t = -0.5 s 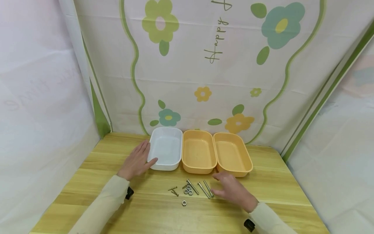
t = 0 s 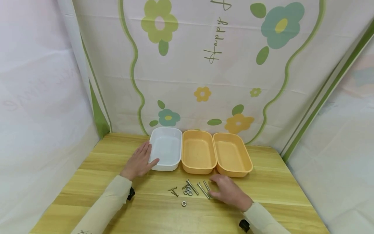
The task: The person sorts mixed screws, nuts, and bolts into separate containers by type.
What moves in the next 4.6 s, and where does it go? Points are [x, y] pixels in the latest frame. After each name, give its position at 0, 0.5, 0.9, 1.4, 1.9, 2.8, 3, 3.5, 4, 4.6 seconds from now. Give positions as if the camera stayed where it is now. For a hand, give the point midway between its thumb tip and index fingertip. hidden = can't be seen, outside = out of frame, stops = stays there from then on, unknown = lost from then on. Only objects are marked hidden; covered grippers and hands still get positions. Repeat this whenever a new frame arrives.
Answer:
long silver bolt: [207, 188] [211, 187] [210, 185] [204, 175] [194, 164] [174, 152] [170, 152] [164, 156] [161, 149] [161, 149]
right hand: [208, 189] [214, 191] [213, 188] [206, 178] [195, 167] [176, 155] [172, 155] [170, 150] [182, 152] [198, 162]

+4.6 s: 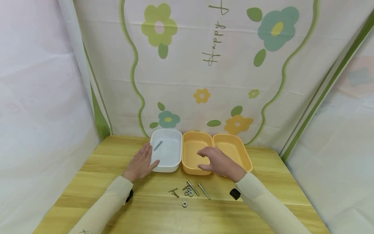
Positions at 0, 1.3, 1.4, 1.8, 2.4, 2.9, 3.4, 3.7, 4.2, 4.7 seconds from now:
long silver bolt: [204, 191] [204, 191] [204, 191] [207, 188] [204, 182] [196, 173] [186, 161] [181, 156] [175, 152] [168, 157]
right hand: [198, 162] [204, 194] [206, 194] [211, 193] [207, 185] [198, 176] [188, 165] [182, 159] [176, 155] [172, 152]

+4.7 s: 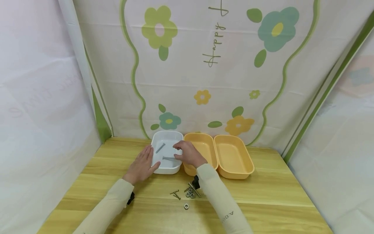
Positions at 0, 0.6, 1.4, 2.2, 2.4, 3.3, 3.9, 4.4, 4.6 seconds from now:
long silver bolt: [195, 190] [195, 190] [195, 190] [195, 190] [195, 189] [201, 189] [198, 180] [192, 168] [187, 165]
right hand: [173, 153] [187, 156] [198, 176] [196, 191] [196, 191] [204, 192] [200, 183] [194, 172] [188, 169]

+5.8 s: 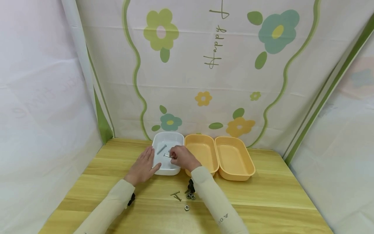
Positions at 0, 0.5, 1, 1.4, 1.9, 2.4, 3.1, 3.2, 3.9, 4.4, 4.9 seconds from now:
silver hex nut: [192, 198] [192, 198] [192, 198] [192, 198] [192, 198] [192, 198] [192, 198] [192, 198] [193, 196] [199, 200] [205, 190]
left hand: [155, 158] [155, 158] [155, 157] [155, 158] [155, 158] [163, 155] [185, 158] [186, 159] [189, 162] stops
right hand: [171, 160] [173, 152] [184, 153] [192, 157] [198, 176] [197, 196] [193, 201] [193, 201] [192, 200] [197, 205] [205, 194]

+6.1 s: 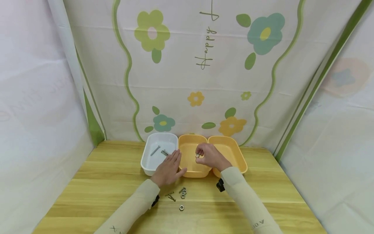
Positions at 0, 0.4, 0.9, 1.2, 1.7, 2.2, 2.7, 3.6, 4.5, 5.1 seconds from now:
silver hex nut: [184, 192] [184, 192] [184, 192] [184, 192] [184, 192] [184, 192] [185, 192] [197, 185] [201, 162] [197, 155]
right hand: [197, 159] [194, 151] [196, 155] [195, 164] [191, 183] [186, 193] [183, 197] [198, 189] [200, 164] [196, 156]

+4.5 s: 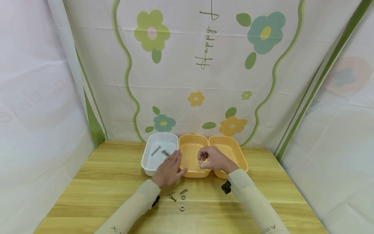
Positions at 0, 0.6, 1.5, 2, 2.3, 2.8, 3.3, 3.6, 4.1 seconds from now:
silver hex nut: [201, 162] [197, 155] [195, 160] [195, 160] [195, 160] [195, 160] [195, 160] [195, 160] hidden
silver hex nut: [183, 197] [183, 197] [183, 197] [183, 197] [183, 197] [183, 197] [190, 194] [193, 186] [193, 174]
right hand: [200, 164] [196, 156] [195, 171] [187, 189] [183, 197] [182, 202] [189, 199] [192, 189] [193, 177]

